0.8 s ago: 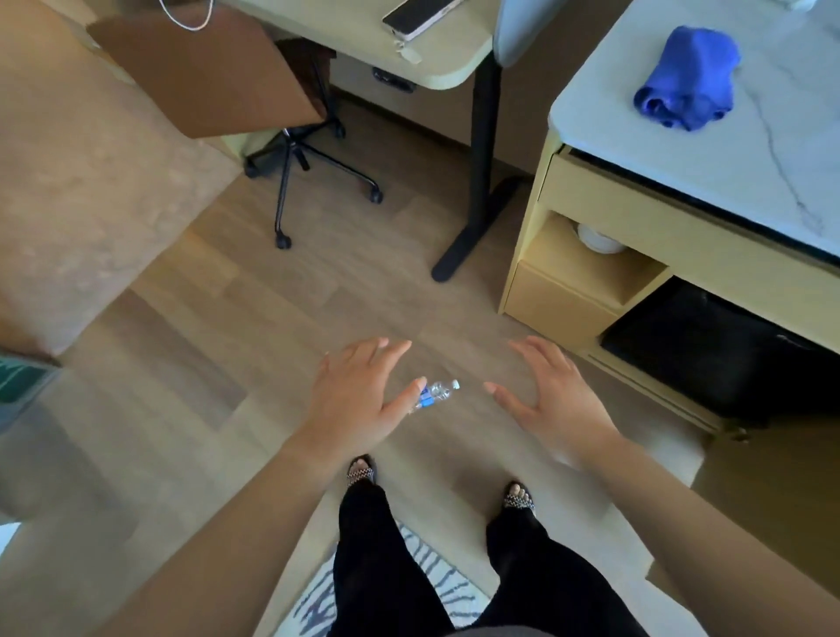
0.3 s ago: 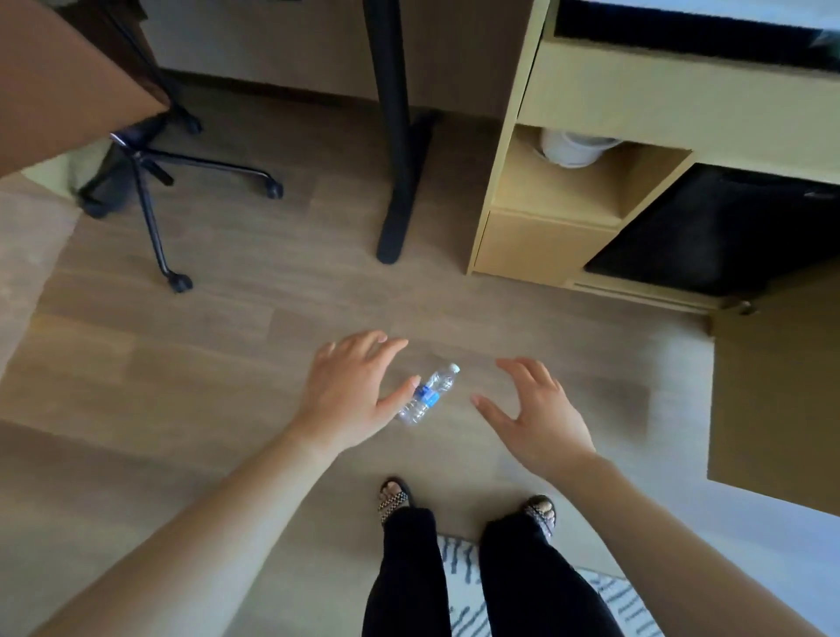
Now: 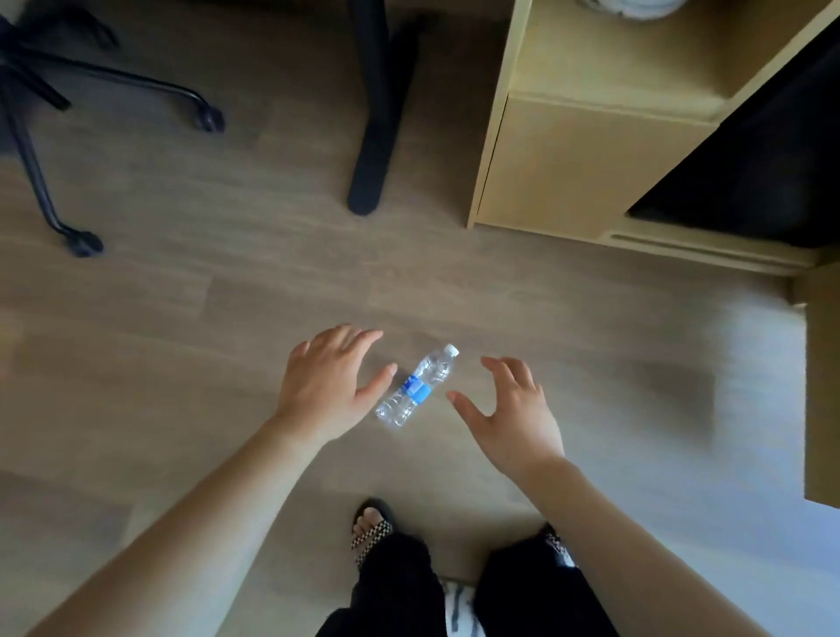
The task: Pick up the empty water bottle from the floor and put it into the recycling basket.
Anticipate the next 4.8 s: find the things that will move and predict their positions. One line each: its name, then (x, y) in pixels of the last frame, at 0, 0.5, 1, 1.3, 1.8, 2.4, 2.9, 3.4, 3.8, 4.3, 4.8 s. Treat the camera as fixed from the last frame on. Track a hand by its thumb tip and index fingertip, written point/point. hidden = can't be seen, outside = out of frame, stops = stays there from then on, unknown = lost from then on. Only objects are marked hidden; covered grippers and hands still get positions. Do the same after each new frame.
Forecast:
clear plastic water bottle with blue label: (416, 387) (413, 391) (469, 397) (478, 404) (520, 392) hidden hidden hidden hidden hidden hidden
left hand: (391, 364)/(377, 338) (390, 367)/(382, 353) (419, 386)/(416, 368) (428, 388)/(429, 365) (435, 359)/(423, 321) unknown
right hand: (453, 387)/(483, 349) (417, 371)/(447, 345) (467, 385)/(478, 353) (466, 393)/(484, 359) (498, 366)/(530, 313) unknown

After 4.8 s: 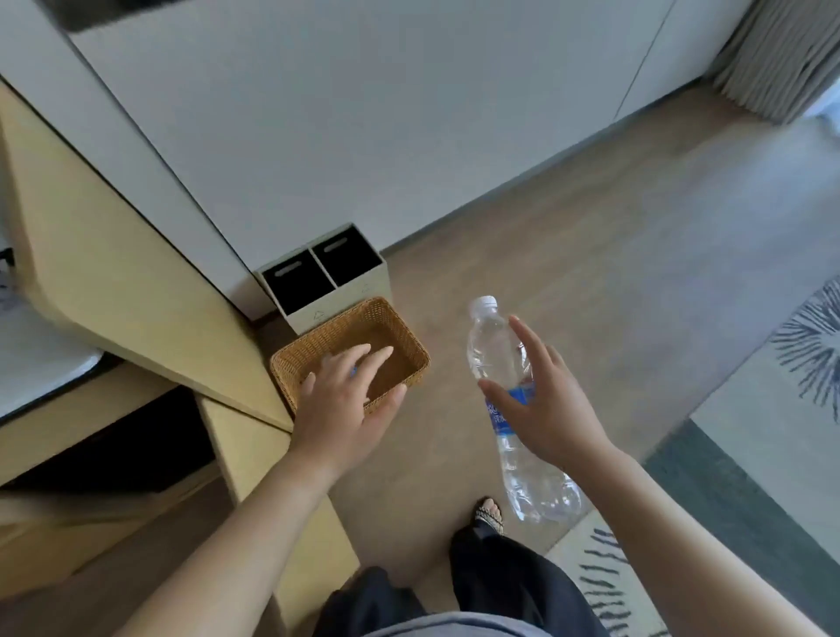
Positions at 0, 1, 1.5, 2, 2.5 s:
clear plastic water bottle with blue label: (513, 411) (382, 255) (368, 322) (373, 357) (374, 368)
left hand: (399, 383)/(389, 349) (308, 282)/(300, 288) (336, 351)/(330, 357) (347, 387)/(337, 387) (345, 382)/(334, 383)
right hand: (482, 380)/(513, 313) (363, 253)/(363, 218) (353, 318)/(353, 294) (363, 353)/(366, 332) (361, 368)/(361, 344)

